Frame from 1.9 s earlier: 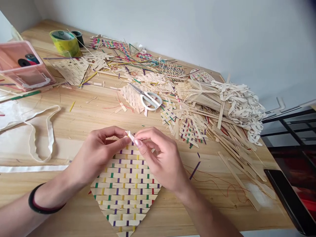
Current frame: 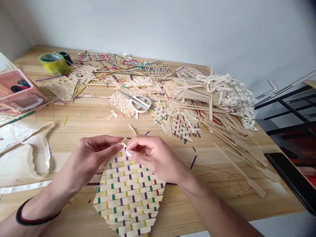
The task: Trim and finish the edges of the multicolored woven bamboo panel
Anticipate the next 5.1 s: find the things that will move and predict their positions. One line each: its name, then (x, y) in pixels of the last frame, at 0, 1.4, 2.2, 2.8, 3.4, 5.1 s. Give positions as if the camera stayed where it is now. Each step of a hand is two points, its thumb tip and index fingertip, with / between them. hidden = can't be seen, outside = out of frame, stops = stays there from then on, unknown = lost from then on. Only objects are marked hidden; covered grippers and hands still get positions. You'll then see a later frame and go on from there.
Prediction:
multicolored woven bamboo panel: (129, 196) (142, 204) (152, 206) (148, 198) (154, 191) (118, 192)
white fabric edging ribbon: (124, 145) (99, 173) (99, 173) (99, 173) (99, 173) (155, 173)
left hand: (126, 145)/(127, 142) (125, 153)/(125, 168) (121, 157)/(116, 163) (112, 135)/(109, 143) (128, 123)/(133, 127) (121, 164)/(123, 166)
right hand: (126, 153)/(126, 157) (130, 165)/(129, 169) (132, 170)/(130, 174) (134, 164)/(134, 169) (140, 151)/(138, 153) (132, 133)/(134, 132)

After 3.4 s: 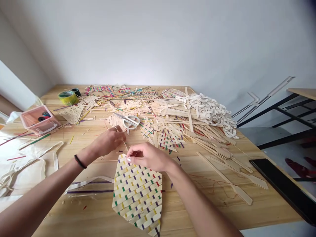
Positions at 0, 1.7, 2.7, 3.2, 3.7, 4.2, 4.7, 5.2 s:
multicolored woven bamboo panel: (138, 194) (109, 193) (111, 188) (111, 188) (110, 189) stops
white fabric edging ribbon: (94, 180) (142, 181) (130, 166) (133, 160) (131, 159) (131, 157) (117, 159) (115, 161)
left hand: (122, 139)/(126, 142) (112, 171)/(115, 174) (110, 161)/(111, 168) (110, 161)/(112, 165) (110, 162)/(112, 166) (111, 162)/(112, 168) (111, 163)/(114, 168) (112, 164)/(112, 173)
right hand: (127, 160)/(126, 162) (124, 147)/(126, 146) (124, 154)/(123, 157) (119, 161)/(117, 162) (120, 158)/(120, 161) (122, 156)/(121, 160) (117, 158)/(119, 163) (111, 162)/(113, 164)

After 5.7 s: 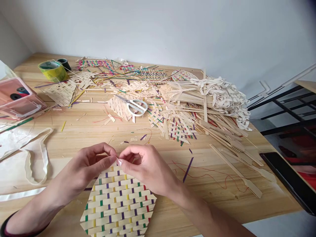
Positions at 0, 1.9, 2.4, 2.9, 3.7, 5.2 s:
multicolored woven bamboo panel: (118, 203) (107, 214) (104, 212) (104, 211) (104, 212) (105, 220)
white fabric edging ribbon: (118, 160) (140, 161) (141, 160) (141, 159) (140, 160) (137, 163)
needle with red thread: (212, 175) (212, 175) (212, 175) (145, 123) (140, 128) (130, 126)
left hand: (118, 156)/(117, 164) (111, 156)/(108, 162) (110, 157)/(106, 164) (111, 156)/(107, 163) (111, 157)/(106, 164) (106, 164)/(104, 171)
right hand: (116, 164)/(117, 166) (147, 125)/(147, 128) (150, 128)/(149, 132) (153, 122)/(151, 126) (150, 127)/(149, 130) (140, 124)/(142, 124)

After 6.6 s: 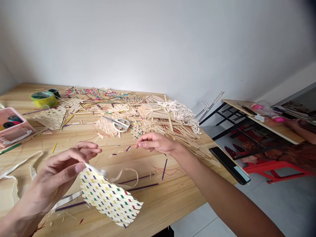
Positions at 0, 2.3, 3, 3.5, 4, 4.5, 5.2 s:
multicolored woven bamboo panel: (111, 197) hidden hidden outside (142, 212) (125, 199) (125, 194)
white fabric edging ribbon: (126, 170) hidden hidden (171, 210) (146, 183) (131, 173) (123, 170)
needle with red thread: (134, 145) (202, 102) outside (183, 166) (139, 158) (131, 148) (122, 167)
right hand: (139, 146)/(136, 149) (205, 104)/(201, 105) outside (205, 173)/(183, 169) (140, 163)/(142, 168) (134, 146)/(134, 153) (128, 169)/(134, 170)

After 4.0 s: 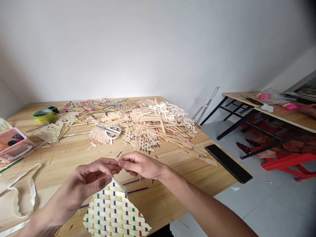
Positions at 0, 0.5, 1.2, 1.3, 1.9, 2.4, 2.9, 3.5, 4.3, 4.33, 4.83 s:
multicolored woven bamboo panel: (114, 212) (105, 203) (107, 198) (107, 196) (109, 198) (112, 198) (113, 203) (113, 204) (107, 197) (107, 197) (104, 193)
white fabric edging ribbon: (120, 186) (114, 178) (109, 176) (108, 176) (106, 177) (93, 193) (96, 197) (95, 197) (106, 174) (105, 174) (109, 175)
needle with red thread: (118, 163) (114, 155) (108, 173) (107, 174) (107, 176) (104, 177) (103, 179) (103, 180) (101, 177) (101, 177) (99, 175)
left hand: (111, 177)/(113, 182) (103, 167)/(102, 175) (105, 173)/(104, 184) (105, 173)/(104, 183) (106, 175)/(104, 185) (106, 176)/(103, 186) (106, 179)/(103, 187) (105, 179)/(103, 186) (104, 174)/(103, 185) (104, 173)/(102, 185) (102, 178)/(104, 190)
right hand: (116, 167)/(124, 173) (115, 153)/(117, 159) (113, 174)/(117, 175) (112, 174)/(117, 175) (111, 176)/(113, 179) (106, 175)/(108, 183) (104, 180)/(107, 189) (103, 180)/(107, 188) (104, 178)/(101, 186) (104, 178)/(101, 187) (99, 180)/(99, 181)

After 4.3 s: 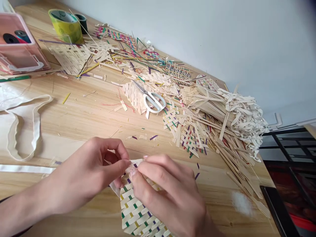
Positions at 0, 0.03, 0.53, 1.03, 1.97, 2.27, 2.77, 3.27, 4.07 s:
multicolored woven bamboo panel: (141, 214) (140, 214) (136, 205) (160, 207) (166, 224) (168, 231) (167, 227) (157, 218) (150, 208)
white fabric edging ribbon: (137, 162) (137, 162) (141, 164) (144, 169) (147, 181) (149, 186) (146, 173) (141, 163) (153, 156)
needle with red thread: (131, 165) (131, 164) (133, 165) (132, 172) (143, 179) (151, 165) (166, 151) (160, 135) (157, 144)
left hand: (136, 161)/(128, 175) (136, 161)/(128, 176) (131, 166)/(127, 180) (135, 170)/(125, 181) unknown
right hand: (137, 172)/(130, 182) (136, 172)/(130, 185) (133, 179)/(131, 178) (168, 151)/(163, 151) (145, 181)/(146, 177) (158, 159)/(156, 159) (179, 142)/(179, 149) (160, 133)/(157, 140) (163, 151)/(154, 150)

